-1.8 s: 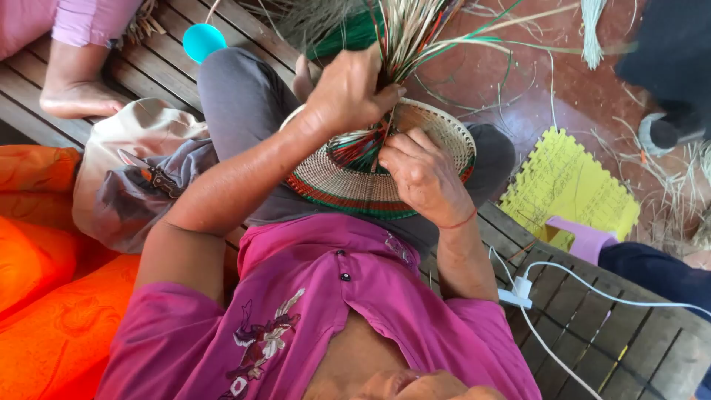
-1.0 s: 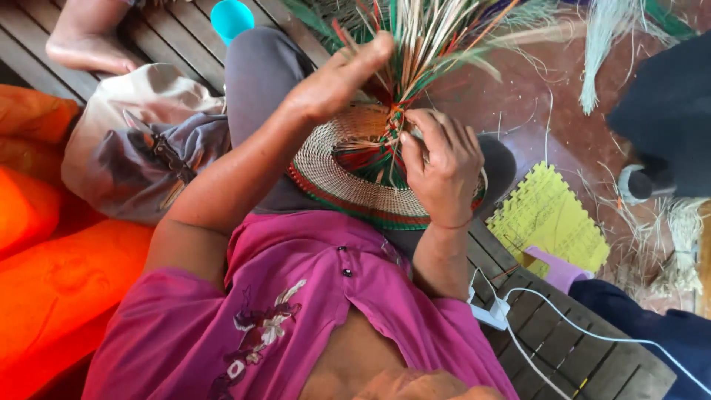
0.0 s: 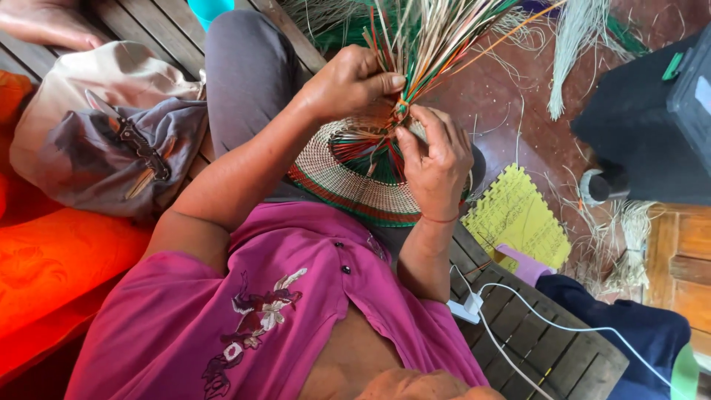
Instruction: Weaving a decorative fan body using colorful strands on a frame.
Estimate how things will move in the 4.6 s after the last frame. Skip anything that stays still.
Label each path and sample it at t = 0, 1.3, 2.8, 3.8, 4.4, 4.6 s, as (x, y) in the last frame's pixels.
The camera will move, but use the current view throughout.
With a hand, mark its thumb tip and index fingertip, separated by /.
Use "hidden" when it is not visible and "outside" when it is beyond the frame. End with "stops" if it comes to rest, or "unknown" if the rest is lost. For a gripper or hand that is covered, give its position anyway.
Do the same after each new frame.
left hand: (398, 85)/(384, 97) (407, 88)/(414, 82) (409, 88)/(414, 82) (414, 87)/(414, 89) stops
right hand: (400, 130)/(411, 108) (455, 70)/(451, 73) (429, 76)/(439, 84) (459, 82)/(454, 73) (447, 72)/(447, 73) (447, 72)/(448, 66)

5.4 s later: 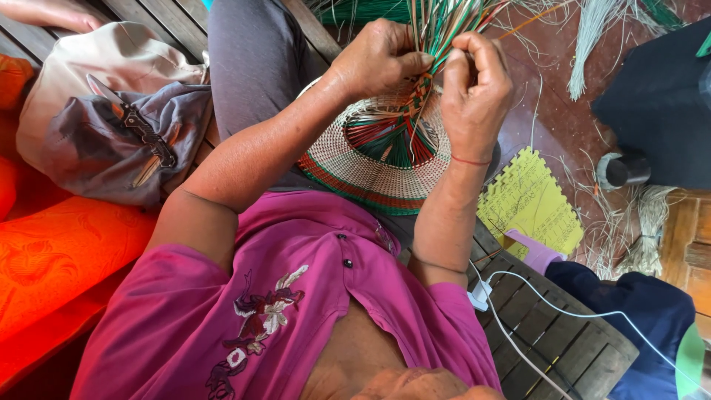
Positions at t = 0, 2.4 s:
left hand: (422, 66)/(428, 67) (306, 129)/(309, 133)

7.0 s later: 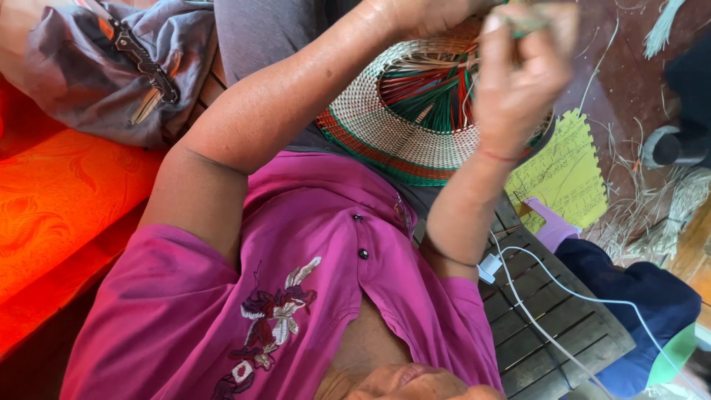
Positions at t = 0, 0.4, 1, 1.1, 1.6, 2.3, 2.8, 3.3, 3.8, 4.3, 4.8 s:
right hand: (495, 22)/(492, 17) (441, 62)/(445, 56) (423, 79)/(427, 72) (420, 81)/(425, 72) (422, 88)/(432, 78) (489, 29)/(498, 11) (490, 38)/(499, 27) (477, 45)/(508, 24) (482, 40)/(494, 33) (480, 26)/(508, 24) (496, 29)/(505, 18)

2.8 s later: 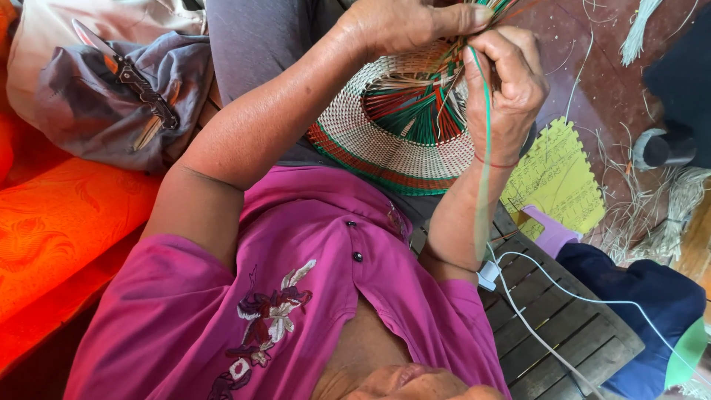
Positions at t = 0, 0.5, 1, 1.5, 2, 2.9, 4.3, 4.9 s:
left hand: (479, 15)/(464, 26) (465, 21)/(454, 26) (470, 27)/(462, 28) (462, 20)/(453, 29) (456, 29)/(455, 31) (459, 23)/(454, 27) (455, 31)/(457, 18) (457, 27)/(448, 21)
right hand: (465, 50)/(470, 40) (454, 58)/(479, 37) (458, 53)/(467, 46) (454, 40)/(479, 37) (470, 42)/(476, 32) (478, 39)/(482, 39) outside/(527, 11) (482, 22)/(492, 25)

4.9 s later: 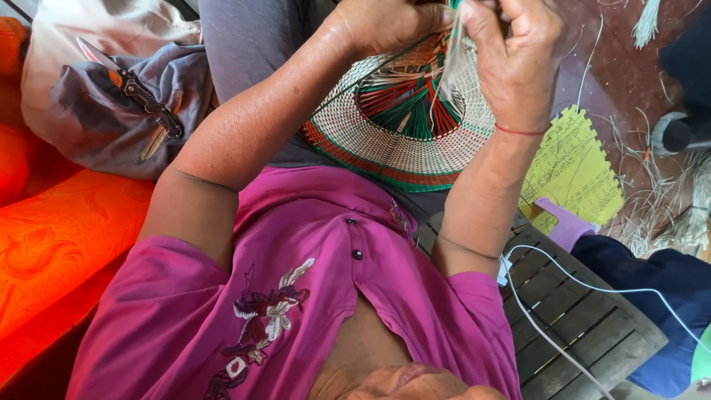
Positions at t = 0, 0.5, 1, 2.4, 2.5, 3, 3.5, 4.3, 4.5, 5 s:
left hand: (448, 17)/(439, 13) (446, 16)/(438, 24) (453, 17)/(438, 25) (455, 33)/(448, 30) (461, 30)/(439, 42) (451, 20)/(449, 25) (458, 21)/(445, 32) (453, 12)/(441, 23) (459, 13)/(443, 19) (458, 15)/(443, 20)
right hand: (466, 8)/(477, 10) (434, 78)/(430, 66) (496, 14)/(489, 4) (417, 118)/(410, 107) (464, 74)/(457, 61) (492, 18)/(488, 11) (512, 17)/outside (498, 9)/(491, 6) (477, 0)/outside (477, 5)/outside

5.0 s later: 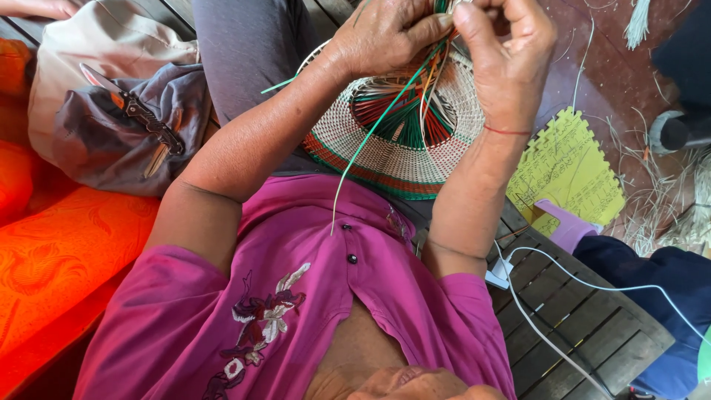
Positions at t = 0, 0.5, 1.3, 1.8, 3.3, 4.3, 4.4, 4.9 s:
round woven fan with colorful strands: (405, 108) (406, 106) (405, 104) (406, 105) (405, 106) (407, 107) (406, 105) (436, 106)
left hand: (443, 22)/(429, 28) (438, 17)/(434, 32) (440, 25)/(431, 27) (436, 18)/(431, 21) (434, 21)/(420, 33) (433, 25)/(433, 23) (425, 26)/(435, 25) (447, 2)/(446, 16)
right hand: (458, 12)/(465, 3) (482, 12)/(477, 10) (478, 10)/(473, 2) (451, 16)/(453, 13) (466, 27)/(465, 15) (444, 74)/(444, 63) (431, 83)/(437, 72) (536, 139)/(551, 92)

